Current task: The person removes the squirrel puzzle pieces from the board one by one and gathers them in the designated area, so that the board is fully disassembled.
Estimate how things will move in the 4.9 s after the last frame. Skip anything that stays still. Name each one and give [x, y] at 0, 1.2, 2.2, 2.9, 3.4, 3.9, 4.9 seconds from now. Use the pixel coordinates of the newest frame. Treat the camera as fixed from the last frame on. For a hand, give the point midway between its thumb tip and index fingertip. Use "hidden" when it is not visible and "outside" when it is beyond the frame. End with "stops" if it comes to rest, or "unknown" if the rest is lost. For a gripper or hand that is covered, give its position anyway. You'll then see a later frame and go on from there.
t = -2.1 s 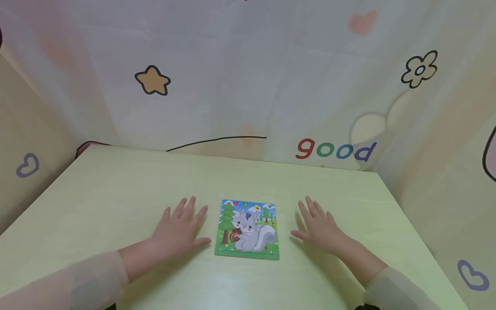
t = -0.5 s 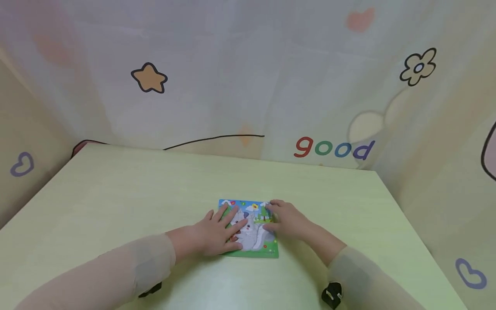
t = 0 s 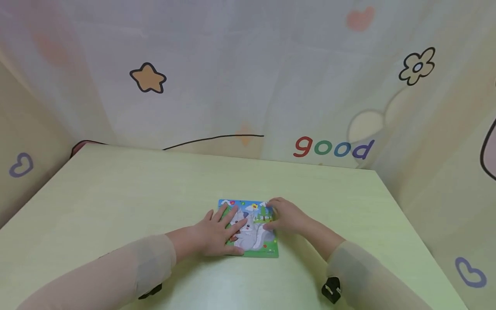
puzzle piece with small trees and yellow flower: [262, 214] [263, 213] [263, 211] [263, 210] [263, 210] [268, 208] [291, 208]
right hand: [266, 212] [266, 211] [267, 210] [268, 203] [268, 202] [274, 200] [295, 198]

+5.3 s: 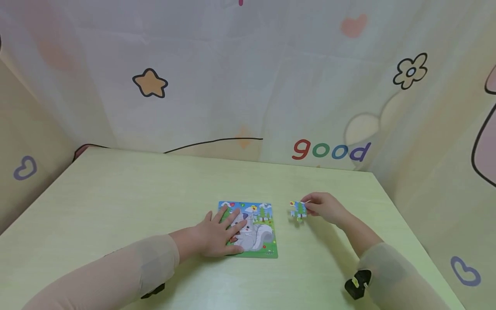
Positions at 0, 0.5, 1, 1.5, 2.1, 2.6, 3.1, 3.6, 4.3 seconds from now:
puzzle piece with small trees and yellow flower: [298, 209] [308, 210] [317, 212] [325, 213] [335, 213] [346, 215] [352, 217] stops
right hand: [301, 201] [311, 201] [319, 202] [327, 204] [337, 205] [346, 207] [352, 208] [355, 206] [314, 202]

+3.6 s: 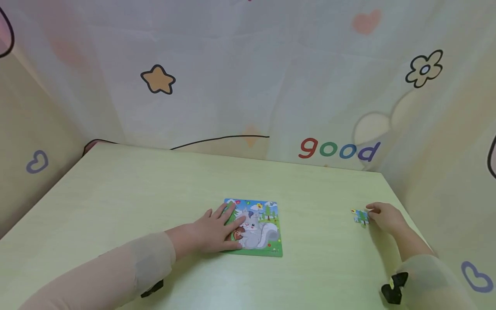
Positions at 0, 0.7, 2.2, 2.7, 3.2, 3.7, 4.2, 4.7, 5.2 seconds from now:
puzzle piece with blue sky and squirrel ear: [251, 211] [251, 211] [251, 211] [252, 210] [253, 208] [258, 207] [262, 207] [267, 207] [273, 207]
right hand: [363, 207] [321, 201] [262, 205] [262, 205] [262, 202] [267, 201] [271, 201] [276, 201] [282, 201]

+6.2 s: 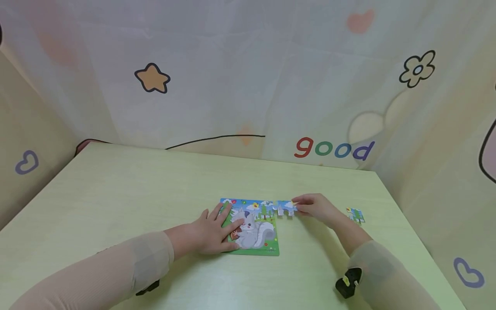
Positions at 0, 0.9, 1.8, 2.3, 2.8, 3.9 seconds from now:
puzzle piece with blue sky and squirrel ear: [286, 208] [301, 207] [309, 207] [315, 206] [321, 208] [329, 211]
right hand: [293, 201] [308, 202] [314, 202] [320, 201] [326, 203] [334, 205]

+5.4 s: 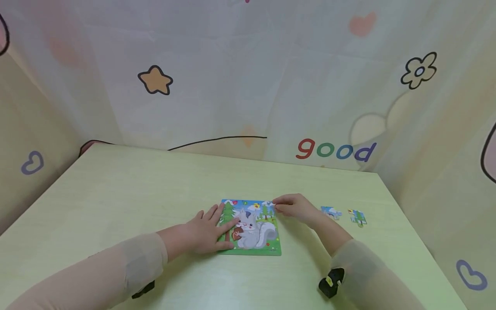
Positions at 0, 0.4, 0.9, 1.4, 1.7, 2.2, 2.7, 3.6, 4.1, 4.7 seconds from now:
puzzle piece with large green treetop: [231, 212] [231, 212] [231, 212] [231, 212] [231, 212] [233, 209] [239, 207] [260, 205] [268, 205] [281, 207]
right hand: [275, 202] [262, 202] [251, 204] [246, 204] [245, 202] [243, 198] [247, 197] [266, 196] [274, 197] [286, 198]

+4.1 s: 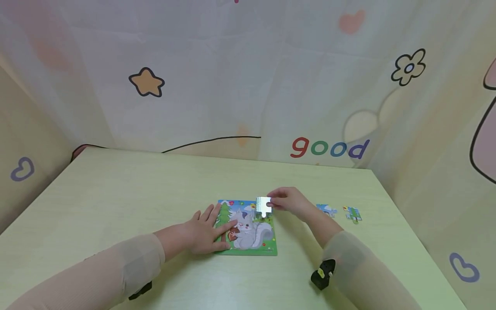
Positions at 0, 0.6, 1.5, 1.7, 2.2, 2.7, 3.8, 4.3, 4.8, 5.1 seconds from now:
puzzle piece with large green treetop: [263, 205] [276, 206] [292, 206] [295, 206] [298, 207] [298, 208] hidden [298, 208] stops
right hand: [270, 196] [281, 197] [296, 197] [298, 197] [301, 198] [303, 198] [272, 206] [264, 219] stops

